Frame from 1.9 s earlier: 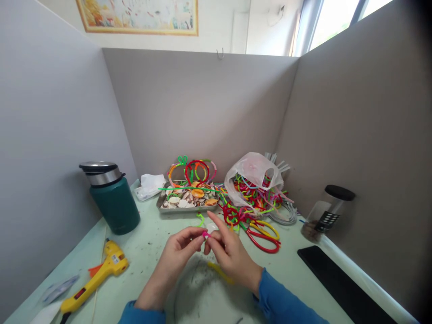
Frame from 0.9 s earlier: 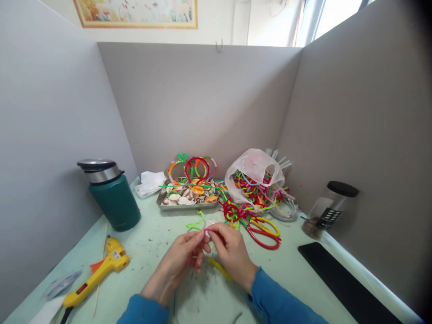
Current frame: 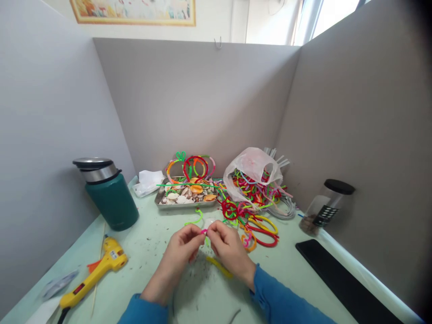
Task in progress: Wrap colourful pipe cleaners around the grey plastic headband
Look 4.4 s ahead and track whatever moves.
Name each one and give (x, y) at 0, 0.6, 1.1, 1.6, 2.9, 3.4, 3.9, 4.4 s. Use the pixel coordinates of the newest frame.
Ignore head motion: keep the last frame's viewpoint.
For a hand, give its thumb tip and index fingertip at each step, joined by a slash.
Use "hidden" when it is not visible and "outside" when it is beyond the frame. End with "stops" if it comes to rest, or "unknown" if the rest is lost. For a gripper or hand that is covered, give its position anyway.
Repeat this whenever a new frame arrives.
pink pipe cleaner: (205, 232) (204, 225) (192, 227) (177, 241) (181, 279) (182, 287) (180, 276) (218, 228)
orange pipe cleaner: (248, 239) (250, 239) (243, 222) (237, 207) hidden hidden hidden hidden
left hand: (204, 235)/(202, 239) (205, 230)/(206, 228) (167, 217)/(167, 224) (136, 216)/(136, 223) (193, 227)/(196, 240) (205, 230)/(204, 244) (200, 228)/(205, 237) (210, 236)/(214, 247)
right hand: (209, 232)/(210, 241) (209, 227)/(210, 235) (212, 230)/(209, 232) (236, 215)/(235, 211) (197, 231)/(192, 227) (201, 225)/(205, 232) (203, 216)/(201, 223) (240, 187)/(238, 189)

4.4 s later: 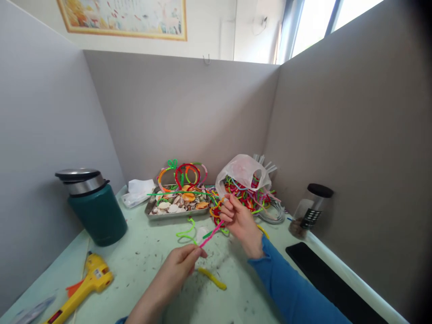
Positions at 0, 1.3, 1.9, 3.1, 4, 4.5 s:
pink pipe cleaner: (210, 237) (226, 237) (198, 197) (208, 221) (207, 202) (201, 217)
left hand: (202, 246)/(206, 258) (209, 266)/(212, 284) (192, 241)/(193, 241) (182, 239)/(185, 241) (190, 242)/(189, 249) (198, 252)/(199, 245)
right hand: (231, 195)/(229, 197) (253, 185)/(252, 187) (192, 232)/(196, 235) (191, 231)/(195, 235) (192, 228)/(196, 235) (199, 222)/(201, 228)

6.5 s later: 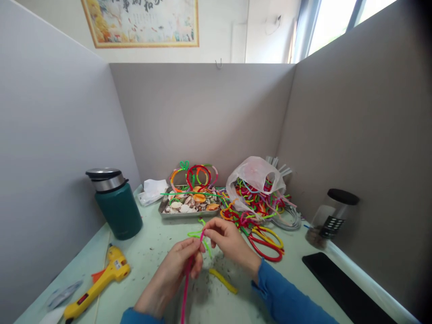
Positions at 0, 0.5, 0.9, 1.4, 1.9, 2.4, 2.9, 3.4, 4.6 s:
pink pipe cleaner: (187, 281) (180, 289) (175, 323) (181, 294) (175, 301) (174, 306) (184, 297) (186, 285) (222, 205)
right hand: (205, 232)/(204, 234) (206, 242)/(204, 244) (208, 245)/(210, 247) (204, 241)/(201, 242) (207, 243)/(208, 246) (210, 233)/(213, 240) (210, 228)/(212, 236) (210, 225)/(211, 235) (212, 221)/(218, 234)

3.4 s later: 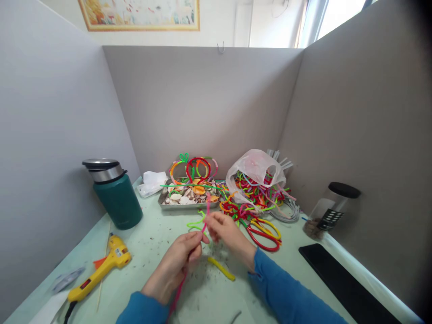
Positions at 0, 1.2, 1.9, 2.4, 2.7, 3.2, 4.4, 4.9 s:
pink pipe cleaner: (186, 273) (222, 197) (233, 186) (220, 201) (231, 237) (183, 259) (169, 274) (165, 288)
grey headband with yellow-wrapped end: (181, 279) (181, 279) (181, 279) (181, 279) (181, 279) (181, 279) (181, 279) (175, 286)
left hand: (204, 232)/(207, 242) (202, 227)/(208, 239) (201, 227)/(207, 238) (209, 244)/(210, 244) (212, 255)/(213, 270) (186, 221)/(190, 222) (191, 226)/(189, 229) (196, 228)/(192, 233)
right hand: (209, 216)/(210, 225) (212, 213)/(217, 225) (213, 212)/(216, 224) (216, 210)/(214, 215) (218, 208)/(217, 215) (179, 272)/(182, 283) (211, 235)/(212, 233) (213, 254)/(210, 255)

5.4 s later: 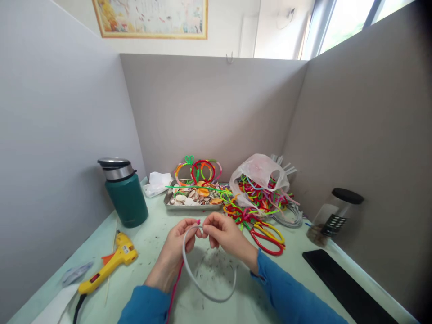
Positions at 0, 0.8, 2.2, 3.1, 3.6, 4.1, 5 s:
pink pipe cleaner: (177, 281) (183, 277) (184, 273) (185, 272) (187, 276) (189, 278) (182, 282)
grey headband with yellow-wrapped end: (187, 265) (173, 256) (170, 254) (179, 254) (168, 261) (167, 262) (173, 257)
right hand: (205, 229)/(206, 231) (207, 222)/(207, 221) (207, 224)/(205, 223) (207, 224)/(204, 222) (206, 227)/(204, 229) (207, 228)/(206, 225) (208, 226)/(205, 224)

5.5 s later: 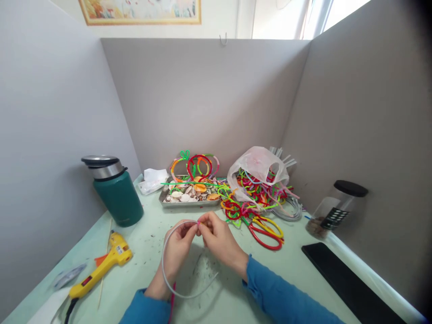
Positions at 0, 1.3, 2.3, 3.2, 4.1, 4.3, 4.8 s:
pink pipe cleaner: (174, 288) (179, 278) (191, 280) (230, 251) (243, 229) (242, 229) (200, 248)
grey headband with yellow-wrapped end: (163, 261) (170, 265) (184, 282) (184, 273) (185, 284) (186, 281) (187, 280)
left hand: (200, 225)/(200, 225) (200, 226)/(200, 234) (202, 230)/(200, 235) (189, 220)/(184, 227) (197, 226)/(194, 232) (196, 223)/(194, 229) (198, 226)/(193, 234)
right hand: (202, 225)/(199, 225) (205, 226)/(202, 228) (202, 233)/(200, 235) (203, 234)/(204, 239) (226, 234)/(232, 236) (222, 236)/(227, 240) (200, 262)/(206, 250)

